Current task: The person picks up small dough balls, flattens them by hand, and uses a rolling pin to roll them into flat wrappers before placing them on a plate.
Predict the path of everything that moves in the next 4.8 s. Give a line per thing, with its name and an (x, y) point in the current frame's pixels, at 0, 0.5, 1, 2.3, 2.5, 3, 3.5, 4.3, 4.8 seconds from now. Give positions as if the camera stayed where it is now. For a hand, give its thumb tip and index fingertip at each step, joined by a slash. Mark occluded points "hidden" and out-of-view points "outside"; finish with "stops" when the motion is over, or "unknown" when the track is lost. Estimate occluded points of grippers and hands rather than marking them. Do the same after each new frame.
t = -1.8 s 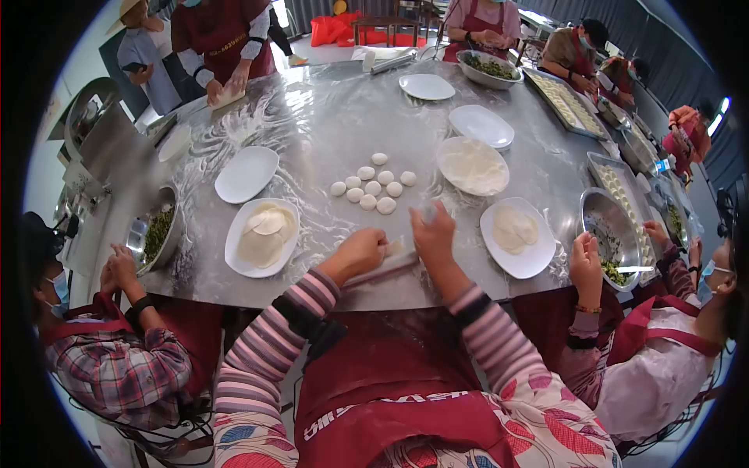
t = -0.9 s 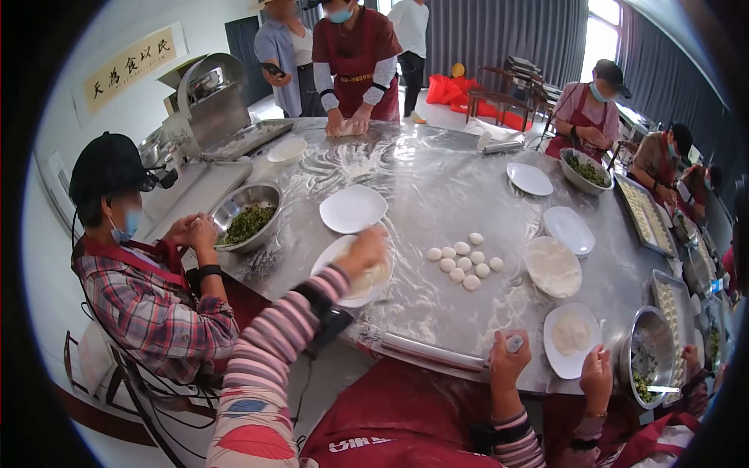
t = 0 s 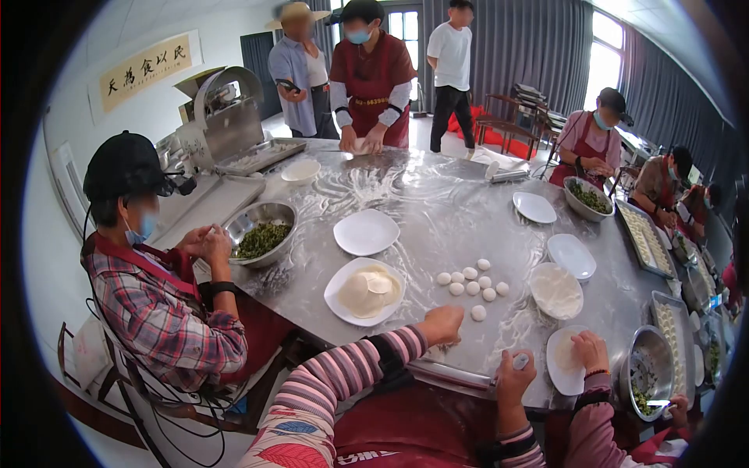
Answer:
metal rolling pin with handle: (452, 374) (455, 364) (452, 368) (454, 359) (458, 351) (457, 360) (453, 367) (453, 353) (440, 366)
dough ball / wrapper: (449, 340) (466, 351) (466, 353) (469, 345) (473, 337) (469, 347) (466, 350) (470, 340) (364, 293)
left hand: (457, 334)/(453, 326) (467, 353)/(467, 349) (460, 347)/(460, 344) (464, 340)/(461, 340) (466, 333)/(465, 331) (466, 337)/(465, 334) (460, 335)/(462, 334) (470, 341)/(464, 338) (372, 268)/(367, 268)
right hand: (504, 355)/(510, 361) (504, 335)/(511, 341) (503, 341)/(510, 343) (502, 328)/(511, 331) (501, 315)/(510, 318) (504, 331)/(512, 337) (503, 336)/(511, 342) (503, 316)/(510, 317) (504, 347)/(509, 354)

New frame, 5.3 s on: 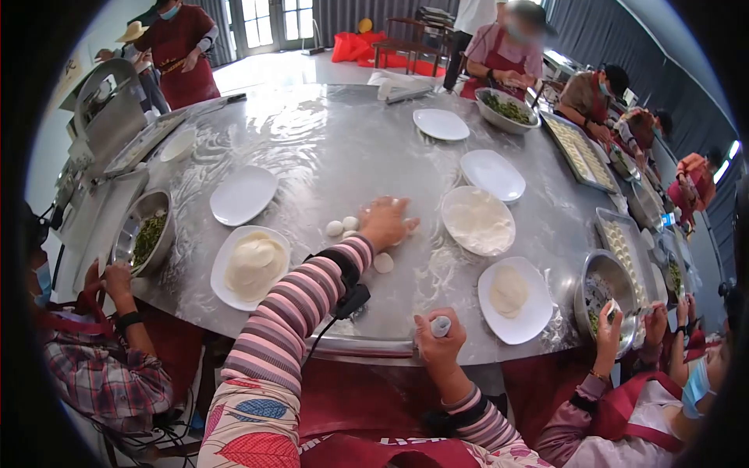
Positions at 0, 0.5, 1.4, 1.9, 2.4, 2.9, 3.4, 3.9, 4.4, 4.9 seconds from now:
metal rolling pin with handle: (365, 346) (355, 351) (366, 355) (369, 334) (366, 352) (371, 338) (373, 326) (368, 349) (364, 355) (369, 340)
dough ball / wrapper: (367, 234) (367, 234) (381, 310) (378, 312) (377, 324) (383, 315) (386, 307) (386, 319) stops
dough ball / wrapper: (408, 227) (389, 287) stops
left hand: (411, 222)/(406, 204) (352, 269)/(347, 263) (382, 306)/(378, 300) (385, 312)/(383, 307) (371, 318)/(365, 312) (375, 315)/(370, 312) (385, 307)/(383, 301) (376, 310)/(373, 308) (373, 316)/(375, 317) (380, 310)/(377, 312)
right hand: (419, 314)/(432, 318) (419, 319)/(431, 325) (419, 318)/(429, 325) (416, 284)/(427, 291) (419, 313)/(431, 315) (419, 292)/(431, 292) (413, 273)/(426, 270) (420, 303)/(431, 306) (422, 312)/(433, 314) (419, 292)/(431, 292)

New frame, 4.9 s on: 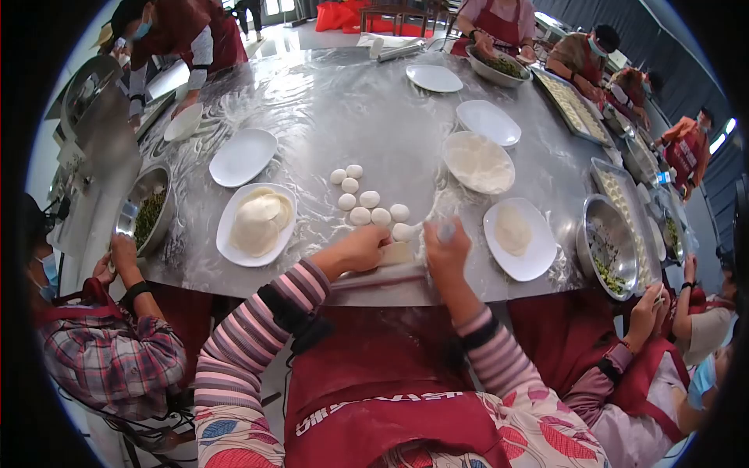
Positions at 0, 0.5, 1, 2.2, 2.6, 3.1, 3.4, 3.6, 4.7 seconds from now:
metal rolling pin with handle: (380, 277) (366, 286) (360, 283) (374, 276) (373, 280) (375, 260) (374, 265) (375, 269) (371, 291)
dough ball / wrapper: (401, 232) (401, 232) (401, 232) (386, 257) (390, 259) (387, 244) (389, 247) stops
dough ball / wrapper: (397, 254) (358, 253) (258, 206) stops
left hand: (388, 248)/(385, 251) (351, 255)/(351, 244) (308, 192)/(308, 188) (380, 253)/(377, 250) (378, 251)/(376, 252) (383, 245)/(377, 244) (380, 246)/(373, 246) (383, 244)/(377, 242) (383, 247)/(380, 244)
right hand: (426, 224)/(438, 224) (429, 243)/(439, 251) (429, 242)/(439, 249) (421, 227)/(433, 233) (423, 227)/(432, 233) (409, 200)/(422, 203) (417, 214)/(428, 216) (417, 212)/(430, 215) (425, 248)/(436, 253)

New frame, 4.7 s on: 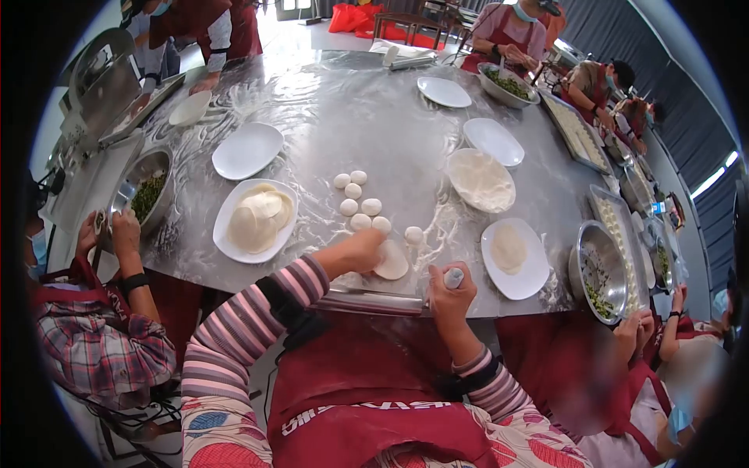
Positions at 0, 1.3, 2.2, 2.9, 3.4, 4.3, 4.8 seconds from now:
metal rolling pin with handle: (372, 302) (365, 295) (379, 272) (378, 293) (377, 276) stops
dough ball / wrapper: (390, 261) (267, 208) stops
dough ball / wrapper: (413, 235) (413, 235) (392, 255) (395, 275) (398, 263) (405, 259) (406, 258)
left hand: (386, 259)/(382, 255) (270, 186)/(261, 177) (388, 256)/(382, 252) (383, 265)/(382, 262) (385, 259)/(382, 256) (392, 254)/(387, 252) (391, 250)/(385, 247)
right hand: (429, 263)/(440, 269) (433, 261)/(442, 268) (422, 221)/(434, 226) (430, 249)/(442, 253) (425, 220)/(435, 223) stops

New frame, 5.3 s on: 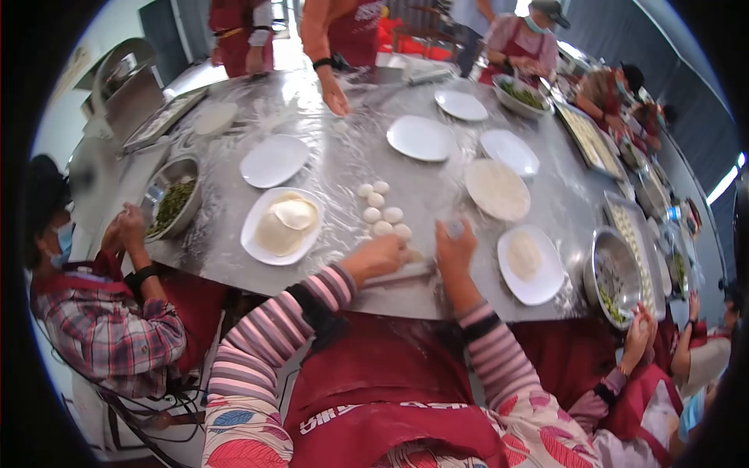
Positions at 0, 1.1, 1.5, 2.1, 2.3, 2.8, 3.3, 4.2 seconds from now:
metal rolling pin with handle: (396, 275) (390, 294) (390, 293) (402, 275) (398, 278) (391, 291) (390, 293) (392, 286)
dough ball / wrapper: (408, 255) (299, 195) (299, 195) hidden hidden hidden hidden hidden
dough ball / wrapper: (401, 232) (401, 231) (404, 262) (410, 264) stops
left hand: (407, 256)/(400, 257) (400, 225)/(405, 219) (408, 253)/(402, 243) (406, 261)/(405, 258) (413, 261)/(411, 257) (401, 259)/(398, 257) (398, 263)/(396, 261) (398, 265)/(397, 261)
right hand: (439, 222)/(452, 222) (444, 264)/(453, 269) (443, 261)/(452, 266) (437, 230)/(450, 235) (438, 234)/(449, 236) (438, 250)/(450, 248) (441, 257)/(451, 259) (440, 243)/(451, 245)

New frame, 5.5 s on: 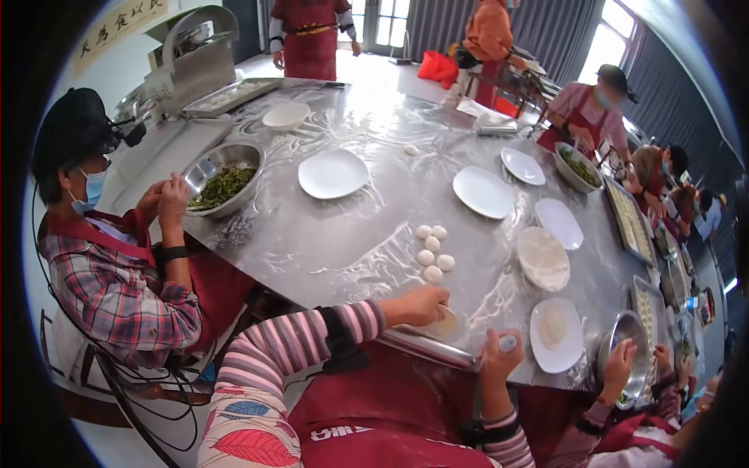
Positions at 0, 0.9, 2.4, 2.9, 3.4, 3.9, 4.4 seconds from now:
metal rolling pin with handle: (431, 347) (421, 337) (442, 335) (438, 337) (441, 325) (443, 320) (440, 335)
dough ball / wrapper: (440, 321) (336, 176) (355, 233) stops
dough ball / wrapper: (433, 274) (433, 274) (452, 318) (449, 325) (457, 314) (457, 308) (453, 317)
white plate: (332, 173) (334, 169) (350, 227) stops
left hand: (440, 314)/(440, 308) (333, 194)/(334, 191) (451, 310)/(448, 309) (447, 310)/(445, 308) (450, 312)/(446, 309) (453, 302)/(451, 297) (454, 309)/(449, 306)
right hand: (487, 331)/(495, 337) (492, 325)/(498, 329) (493, 305)/(501, 312) (495, 310)/(502, 316) (493, 289)/(501, 295) (490, 281)/(499, 288) (494, 304)/(502, 312)

